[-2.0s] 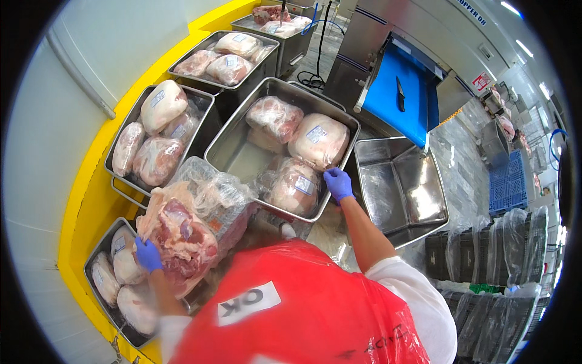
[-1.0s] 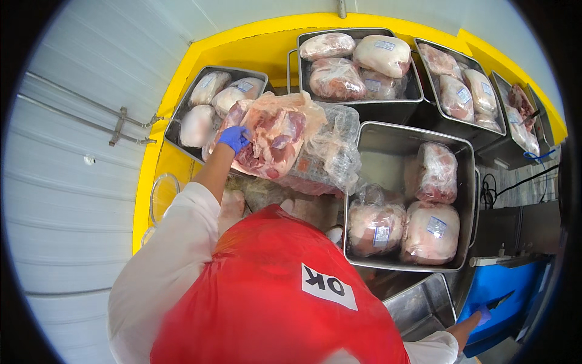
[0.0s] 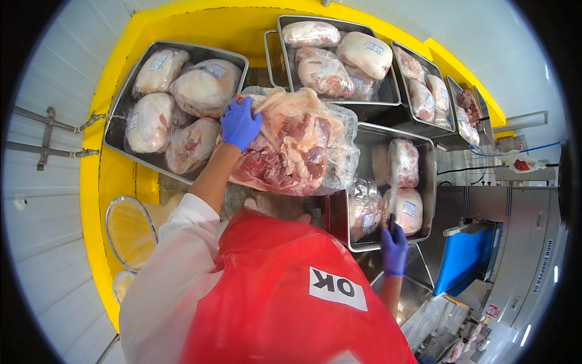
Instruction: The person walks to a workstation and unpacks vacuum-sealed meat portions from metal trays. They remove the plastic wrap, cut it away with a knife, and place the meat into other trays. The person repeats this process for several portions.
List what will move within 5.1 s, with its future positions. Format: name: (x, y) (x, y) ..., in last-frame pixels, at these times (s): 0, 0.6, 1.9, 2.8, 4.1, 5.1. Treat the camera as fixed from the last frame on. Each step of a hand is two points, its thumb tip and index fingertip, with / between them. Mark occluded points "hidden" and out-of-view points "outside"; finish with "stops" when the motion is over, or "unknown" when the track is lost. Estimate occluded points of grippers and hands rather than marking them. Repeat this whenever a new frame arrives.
black-handled knife: (393, 209) (251, 132) (304, 106) (332, 144) (305, 134) (289, 153)
pink-stained plastic wrap: (289, 111) (280, 109) (279, 105) (279, 104) (275, 106) (274, 106)
left hand: (258, 114)/(249, 100) (256, 112)/(243, 97) (246, 112)/(240, 99) (240, 111)/(236, 97) stops
right hand: (386, 230)/(389, 224) (367, 181)/(358, 165) (377, 170)/(370, 155) (351, 191)/(349, 175) (357, 199)/(350, 183) (368, 192)/(361, 176)

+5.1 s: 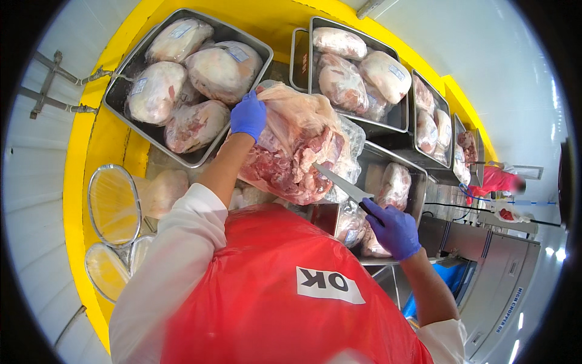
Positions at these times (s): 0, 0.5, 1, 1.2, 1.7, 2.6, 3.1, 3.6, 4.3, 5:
black-handled knife: (351, 190) (331, 193) (331, 191) (355, 198) (366, 175) (336, 181) (375, 187) (378, 159) (322, 182) (350, 201)
large unwrapped cut of meat: (291, 158) (288, 164) (277, 155) (275, 151) (282, 158) (260, 143) (277, 150) (276, 153) (259, 160) (272, 159)
pink-stained plastic wrap: (296, 111) (293, 113) (287, 109) (288, 111) (292, 114) (280, 108) (305, 113) (300, 113) (295, 116) (318, 119)
left hand: (259, 100)/(255, 94) (257, 101)/(252, 99) (245, 94)/(239, 98) (246, 95)/(240, 99) (251, 99)/(245, 102) (227, 89)/(220, 94) (300, 124)/(289, 106) (281, 110)/(266, 85) (271, 110)/(258, 88) (333, 92)/(325, 90)
right hand: (371, 219)/(367, 203) (341, 220)/(341, 205) (345, 221)/(344, 204) (373, 231)/(372, 212) (386, 202)/(382, 183) (343, 209)/(346, 194) (386, 216)/(385, 203) (396, 178)/(390, 166) (322, 210)/(330, 194) (358, 239)/(363, 221)

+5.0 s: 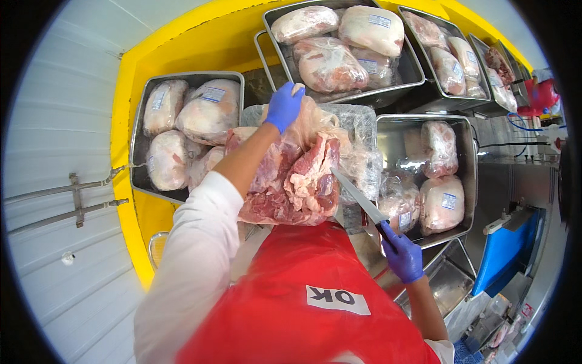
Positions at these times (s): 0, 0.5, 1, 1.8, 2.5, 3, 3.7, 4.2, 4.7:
black-handled knife: (366, 204) (370, 188) (359, 167) (352, 193) (354, 173) (348, 194) (357, 196) (362, 189) (349, 189)
pink-stained plastic wrap: (309, 121) (293, 119) (295, 119) (295, 119) (295, 119) (295, 119) (298, 116) (303, 118) (304, 119)
left hand: (304, 90)/(296, 91) (257, 124)/(247, 112) (261, 143)/(241, 125) (253, 141)/(232, 129) (261, 144)/(235, 131) (257, 144)/(232, 132) (302, 139)/(305, 131) (305, 113)/(301, 116) (310, 109)/(306, 113)
right hand: (385, 243)/(385, 224) (395, 226)/(391, 201) (380, 189)/(374, 174) (363, 224)/(367, 204) (374, 193)/(370, 180) (355, 225)/(359, 207) (372, 227)/(373, 206) (379, 219)/(381, 199) (355, 222)/(359, 203)

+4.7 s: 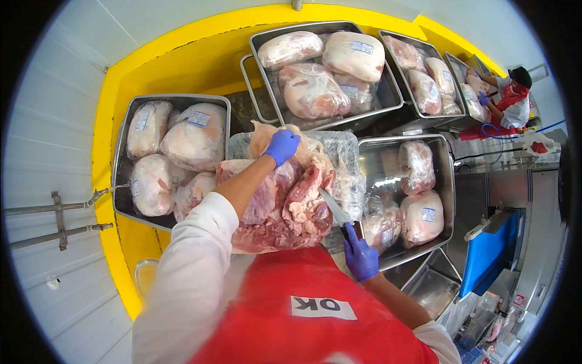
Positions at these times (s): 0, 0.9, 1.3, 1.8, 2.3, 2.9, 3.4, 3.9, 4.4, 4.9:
black-handled knife: (338, 213) (324, 213) (349, 221) (361, 238) (362, 225) (362, 215) (347, 210) (314, 217) (323, 228) (320, 222)
large unwrapped cut of meat: (277, 204) (277, 204) (277, 204) (272, 204) (271, 204) (263, 206) (265, 207) (250, 203) (253, 197) (264, 199)
pink-stained plastic wrap: (289, 146) (284, 146) (304, 151) (298, 146) stops
left hand: (298, 137)/(293, 141) (328, 117)/(315, 116) (355, 149)/(349, 130) (301, 174)/(299, 168) (281, 204)/(286, 198) (244, 197)/(236, 173) (246, 184)/(226, 159) (229, 180)/(209, 163) (235, 161)/(222, 150) (249, 168)/(232, 156)
right hand: (346, 243)/(349, 225) (330, 242)/(335, 224) (359, 249)/(360, 231) (369, 266)/(371, 249) (373, 249)/(370, 233) (381, 232)/(373, 221) (359, 230)/(357, 217) (315, 244)/(325, 228) (331, 239)/(324, 232) (335, 223)/(344, 230)

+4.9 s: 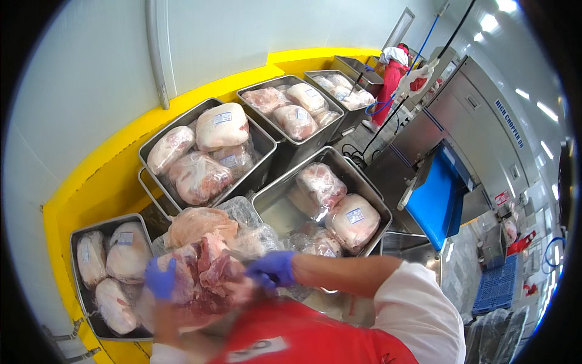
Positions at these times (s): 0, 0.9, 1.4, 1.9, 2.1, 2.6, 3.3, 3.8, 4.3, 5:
black-handled knife: (251, 279) (243, 274) (282, 274) (274, 269) (264, 264) (241, 276) (279, 239) (288, 264) (250, 240) (251, 239)
large unwrapped cut of meat: (200, 282) (196, 286) (206, 287) (206, 288) (207, 283) (206, 285) (206, 283) (208, 287) (191, 290) (202, 284)
left hand: (172, 262)/(157, 258) (165, 255)/(153, 256) (210, 250)/(207, 242) (209, 253)/(206, 246) (213, 251)/(211, 245) (207, 254)/(206, 248) (214, 256)/(211, 248) (228, 244)/(223, 233) (148, 253)/(142, 254) (170, 307)/(189, 306)
right hand: (245, 273)/(254, 274) (263, 298)/(263, 287) (300, 291)/(299, 282) (291, 277)/(285, 271) (277, 271)/(272, 261) (254, 294)/(250, 282) (301, 236)/(298, 235) (315, 273)/(313, 271) (266, 258)/(263, 246) (227, 229)/(218, 238)

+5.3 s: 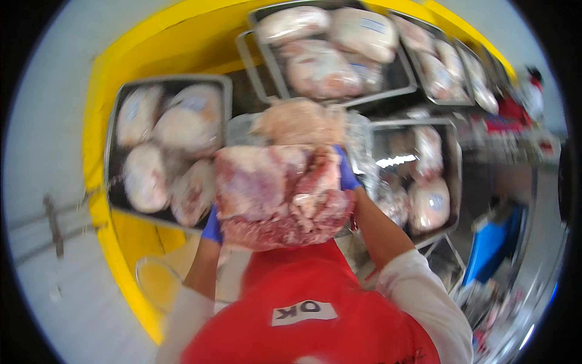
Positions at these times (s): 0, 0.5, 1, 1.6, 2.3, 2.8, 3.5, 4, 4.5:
large unwrapped cut of meat: (282, 197) (276, 191) (370, 239) (391, 280) (404, 279) (423, 263) (423, 263) (423, 263) hidden
left hand: (213, 192)/(229, 192) (208, 178)/(223, 178) (331, 193)/(337, 197) (387, 249)/(383, 255) (425, 270)/(411, 273) (415, 263)/(404, 263) (259, 278)/(247, 280) (287, 202)/(275, 183) (306, 141)/(302, 116)
right hand: (333, 150)/(320, 152) (338, 157)/(328, 153) (423, 246)/(415, 236) (428, 296)/(423, 290) (420, 290)/(413, 285) (393, 281)/(383, 276) (366, 285)/(367, 283) (384, 250)/(384, 249) (354, 204)/(364, 195)

